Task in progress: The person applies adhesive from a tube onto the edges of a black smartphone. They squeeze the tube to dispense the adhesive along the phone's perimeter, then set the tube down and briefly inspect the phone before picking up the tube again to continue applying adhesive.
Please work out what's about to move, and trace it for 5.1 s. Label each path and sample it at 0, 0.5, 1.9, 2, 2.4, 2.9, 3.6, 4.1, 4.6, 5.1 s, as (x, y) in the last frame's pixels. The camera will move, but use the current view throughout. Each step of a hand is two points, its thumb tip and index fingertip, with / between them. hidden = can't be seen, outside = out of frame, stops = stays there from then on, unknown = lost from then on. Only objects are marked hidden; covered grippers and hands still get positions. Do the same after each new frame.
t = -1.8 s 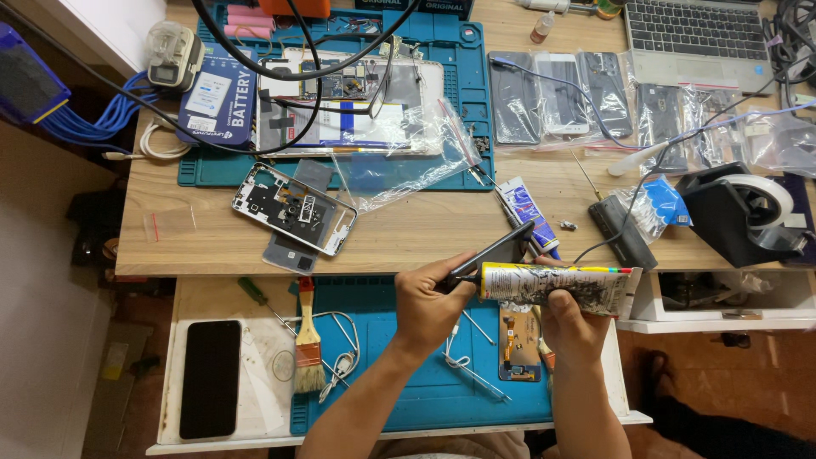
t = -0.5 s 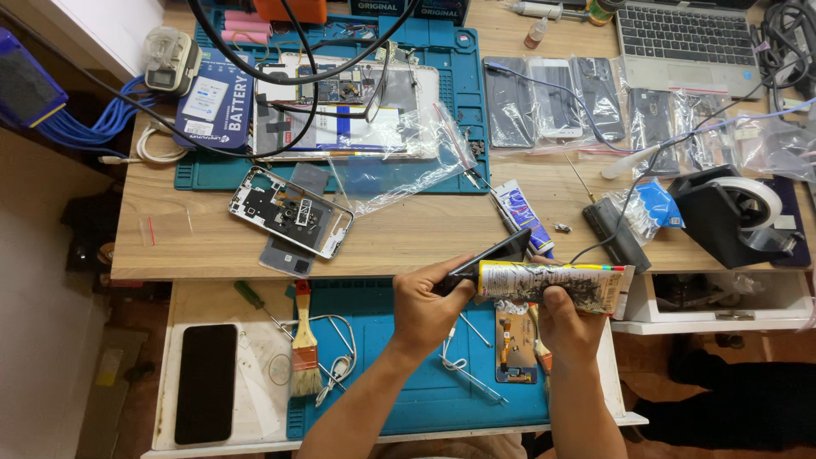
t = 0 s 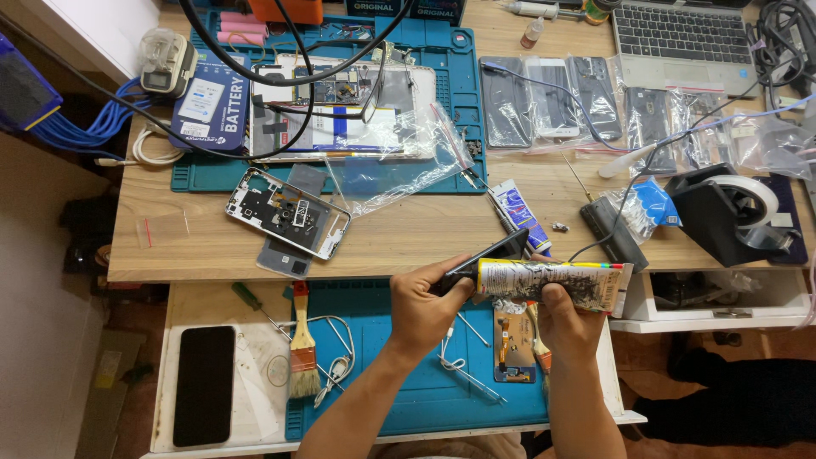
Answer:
yellow and black adhesive tube: (544, 284) (548, 283) (554, 280) (554, 280) (554, 280) (555, 279) (557, 276) (560, 276) stops
right hand: (543, 288)/(551, 263) (543, 286)/(555, 265) (552, 281)/(566, 259) (554, 281)/(567, 260) (552, 284)/(566, 260) (556, 281)/(570, 259) (557, 279)/(582, 255) (557, 279)/(575, 257) (562, 274)/(579, 254) (569, 275)/(585, 254)

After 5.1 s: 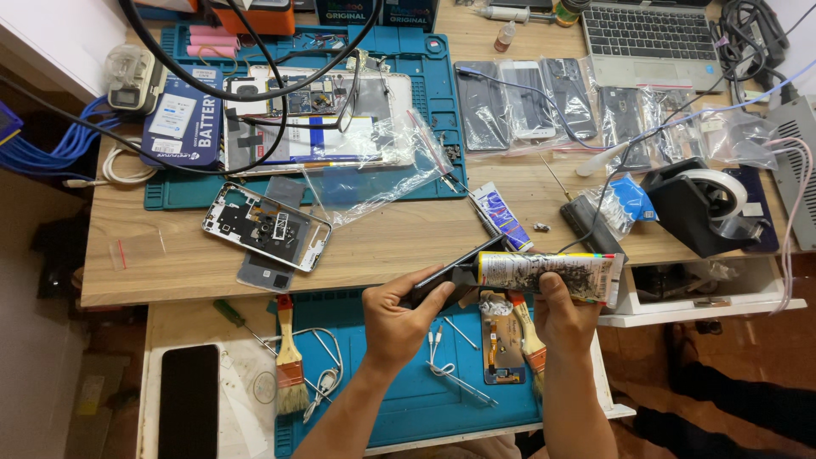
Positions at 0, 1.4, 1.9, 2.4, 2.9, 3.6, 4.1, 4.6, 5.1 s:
yellow and black adhesive tube: (543, 275) (549, 273) (554, 272) (555, 270) (557, 270) (559, 268) stops
right hand: (548, 276)/(563, 254) (557, 274)/(578, 248) (559, 267)/(579, 242) (562, 265)/(583, 239) (563, 271)/(582, 245) (568, 271)/(586, 243) (568, 271)/(589, 248) stops

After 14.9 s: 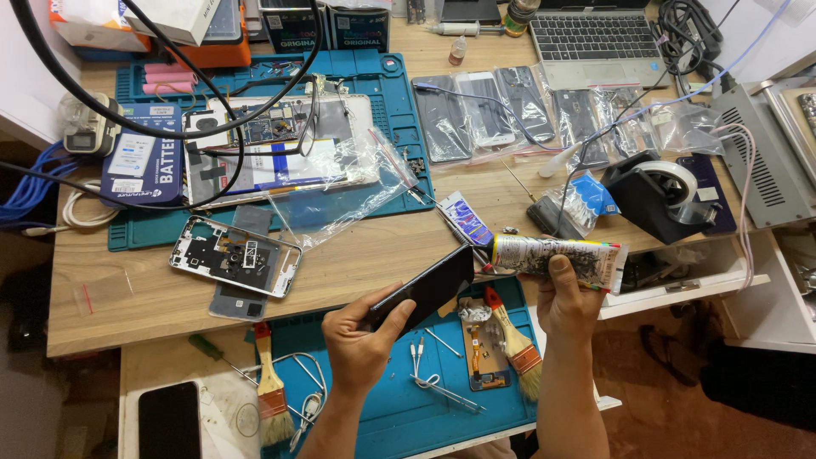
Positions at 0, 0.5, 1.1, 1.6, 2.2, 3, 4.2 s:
yellow and black adhesive tube: (552, 260) (552, 261) (566, 262) (583, 262) (572, 283) (569, 278) (563, 267)
left hand: (411, 307)/(400, 286) (411, 308)/(400, 285) (400, 303)/(392, 282) (381, 299)/(377, 278) (394, 299)/(395, 281) (399, 294)/(402, 280) (389, 294)/(393, 279)
right hand: (558, 260)/(579, 244) (558, 260)/(578, 241) (576, 263)/(587, 243) (613, 261)/(586, 246) (598, 288)/(581, 259) (592, 283)/(585, 260) (589, 268)/(567, 252)

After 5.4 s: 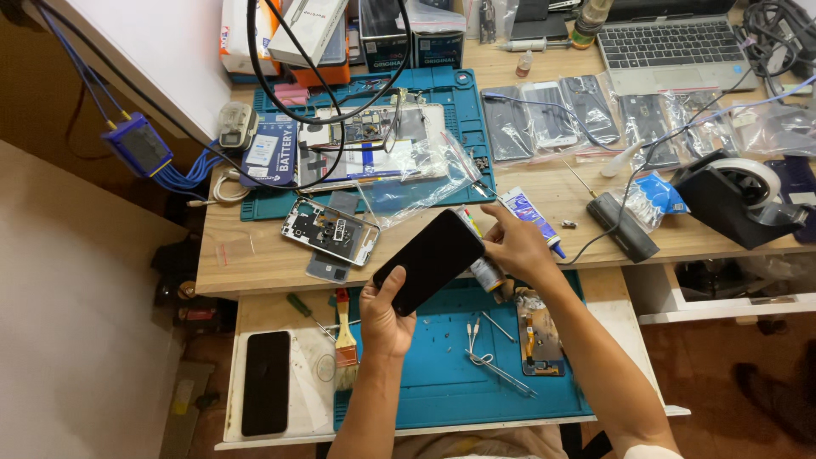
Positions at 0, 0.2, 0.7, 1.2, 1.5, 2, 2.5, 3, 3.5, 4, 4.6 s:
black smartphone: (428, 261) (433, 253) (476, 235) (487, 243) (476, 251) (468, 233) (479, 263) (501, 312) (476, 298) (443, 292) (470, 280)
yellow and black adhesive tube: (479, 260) (481, 247) (481, 247) (481, 247) (481, 247) (481, 247) (481, 247) (481, 247) (481, 247) (471, 242) (621, 249)
left hand: (405, 263)/(401, 265) (411, 256)/(408, 255) (451, 255)/(441, 245) (460, 273)/(456, 251) (480, 272)/(474, 251) (470, 241)/(463, 232) (399, 285)/(453, 247) (501, 319)/(502, 297) (474, 296)/(469, 278) (441, 288)/(435, 275) (473, 292)/(466, 279)
right hand: (475, 245)/(480, 209) (507, 247)/(516, 198) (482, 261)/(532, 205) (490, 262)/(544, 196) (490, 273)/(530, 192) (516, 271)/(553, 218) (519, 265)/(545, 210) (514, 315)/(504, 233) (508, 247)/(513, 218) (468, 266)/(479, 219) (613, 281)/(595, 227)

